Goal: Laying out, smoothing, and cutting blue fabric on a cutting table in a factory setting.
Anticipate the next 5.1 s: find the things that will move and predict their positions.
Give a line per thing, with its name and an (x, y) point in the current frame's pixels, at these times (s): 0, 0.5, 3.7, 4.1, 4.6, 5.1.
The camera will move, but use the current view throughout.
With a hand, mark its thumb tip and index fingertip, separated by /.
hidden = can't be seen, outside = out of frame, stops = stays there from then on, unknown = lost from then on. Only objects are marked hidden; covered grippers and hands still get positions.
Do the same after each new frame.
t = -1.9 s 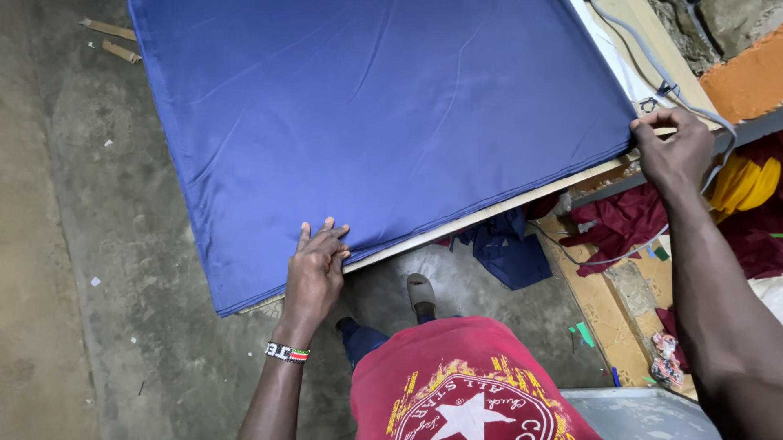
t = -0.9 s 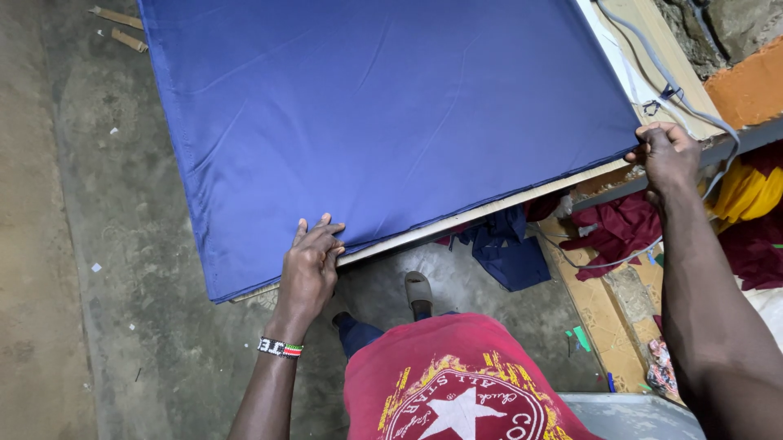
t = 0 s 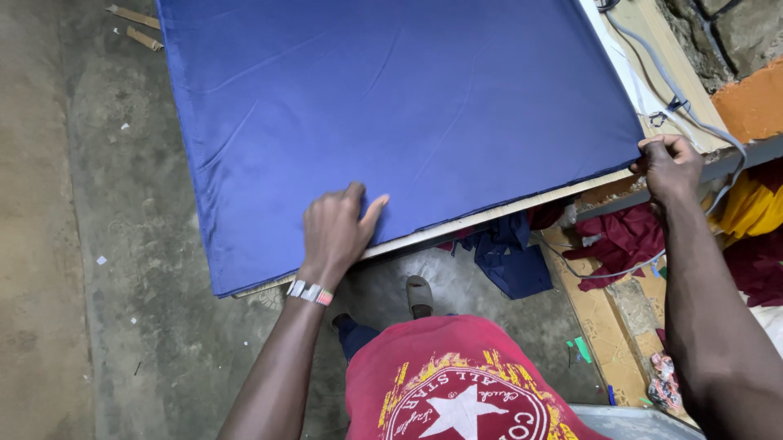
blue fabric sheet: (385, 112) (400, 104) (392, 112) stops
left hand: (386, 198)/(361, 203) (461, 175)/(424, 122) (276, 196)/(227, 169) (282, 193)/(240, 165) (483, 112)/(435, 81) (510, 108)/(460, 69)
right hand: (652, 143)/(646, 145) (648, 139)/(651, 146) (547, 98)/(575, 82) (556, 97)/(605, 75) (565, 100)/(615, 76) (562, 103)/(612, 76)

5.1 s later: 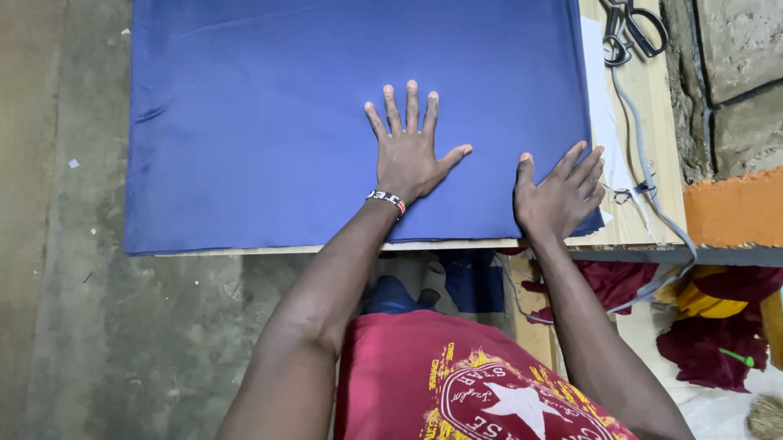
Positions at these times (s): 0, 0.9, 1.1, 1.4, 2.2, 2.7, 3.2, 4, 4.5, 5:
right hand: (528, 156)/(586, 144) (526, 154)/(582, 143) (526, 155)/(581, 144) (525, 155)/(581, 143) (521, 160)/(579, 144) (519, 158)/(577, 146) (427, 161)/(457, 146) (61, 144)/(74, 100) (45, 124)/(69, 111) outside

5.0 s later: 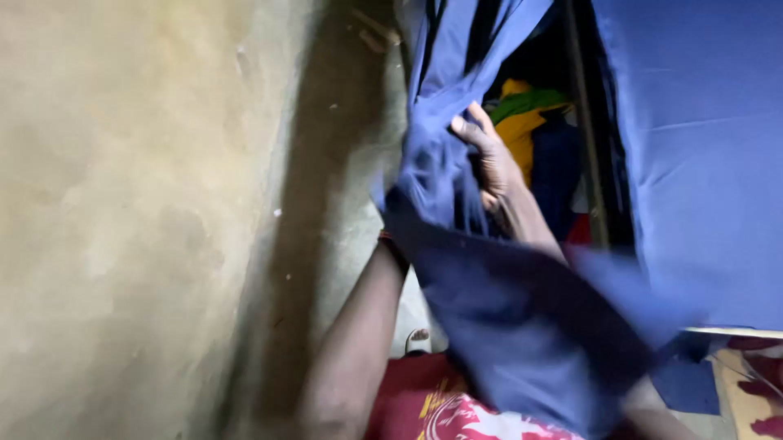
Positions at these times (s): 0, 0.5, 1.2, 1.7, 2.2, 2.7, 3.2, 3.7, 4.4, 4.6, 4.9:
blue fabric sheet: (459, 171) (468, 150) (459, 158) (448, 174) (454, 158) (461, 183) (474, 194) (468, 191) (441, 205) (444, 204) (480, 205)
left hand: (359, 167)/(397, 163) (449, 248)/(439, 238) (430, 242)/(433, 240) (456, 256)/(435, 246) (456, 273)/(457, 272) (446, 281)/(441, 250) (408, 302)/(395, 291) (480, 254)/(465, 272) (454, 231)/(445, 236) (457, 241)/(452, 242) (449, 282)/(440, 280)
right hand: (455, 124)/(471, 100) (472, 204)/(477, 192) (452, 292)/(459, 305) (446, 335)/(457, 339) (458, 300)/(471, 303) (468, 264)/(470, 277) (564, 262)/(553, 270) (503, 269)/(509, 273) (498, 331)/(497, 336) (513, 320)/(509, 327) (545, 274)/(542, 291)

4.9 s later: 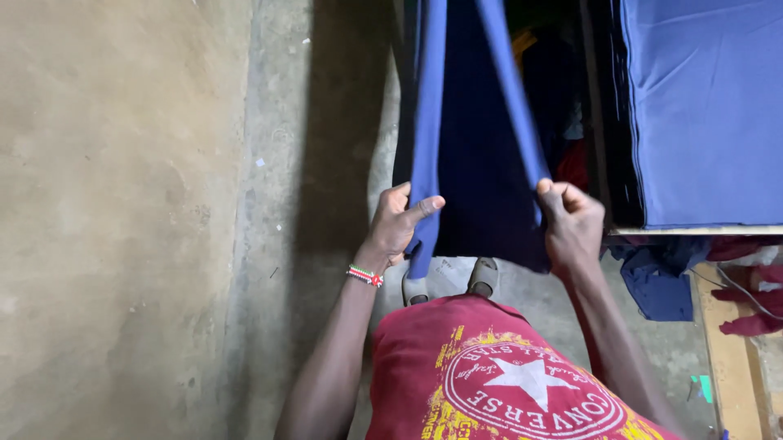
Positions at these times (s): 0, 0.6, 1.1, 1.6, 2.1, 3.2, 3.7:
blue fabric sheet: (471, 122) (459, 105) (476, 106) (483, 87) (487, 82) (491, 59) (502, 43)
left hand: (440, 200)/(432, 200) (472, 193)/(452, 203) (469, 190)/(463, 198) (476, 194)/(475, 198) (487, 189)/(484, 201) (496, 170)/(493, 186) (510, 155)/(500, 167)
right hand: (540, 185)/(537, 203) (473, 181)/(478, 182) (476, 206)/(483, 200) (482, 203)/(487, 200) (489, 203)/(491, 193) (502, 195)/(502, 186) (517, 148)/(509, 153)

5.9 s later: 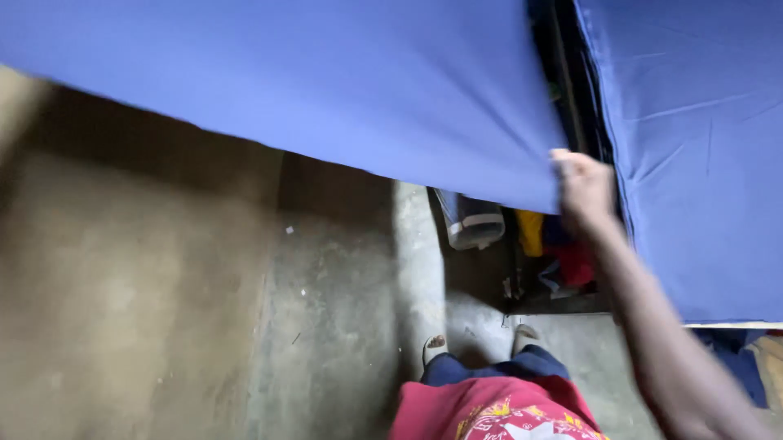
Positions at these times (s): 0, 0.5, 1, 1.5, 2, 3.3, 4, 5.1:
blue fabric sheet: (330, 73) (679, 103) outside outside outside outside outside outside
right hand: (554, 156)/(551, 161) outside outside outside outside outside outside outside

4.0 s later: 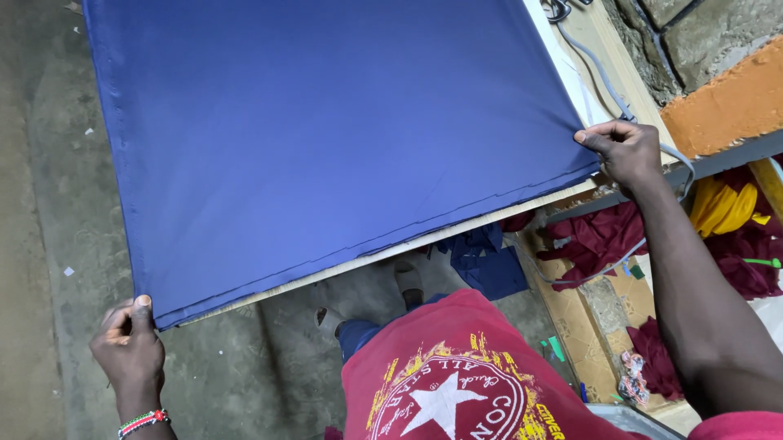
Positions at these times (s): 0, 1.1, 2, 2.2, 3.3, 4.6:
blue fabric sheet: (336, 128) (354, 147) (337, 148) (341, 148) (344, 134) (334, 124)
left hand: (141, 299)/(151, 313) (146, 313)/(156, 318) (143, 314)/(151, 326) (143, 312)/(151, 329) (424, 166)/(380, 121) (418, 166)/(383, 125)
right hand: (576, 138)/(584, 134) (580, 144)/(587, 141) (581, 147)/(588, 146) (580, 148)/(586, 146) (577, 152)/(584, 151) (411, 165)/(415, 124)

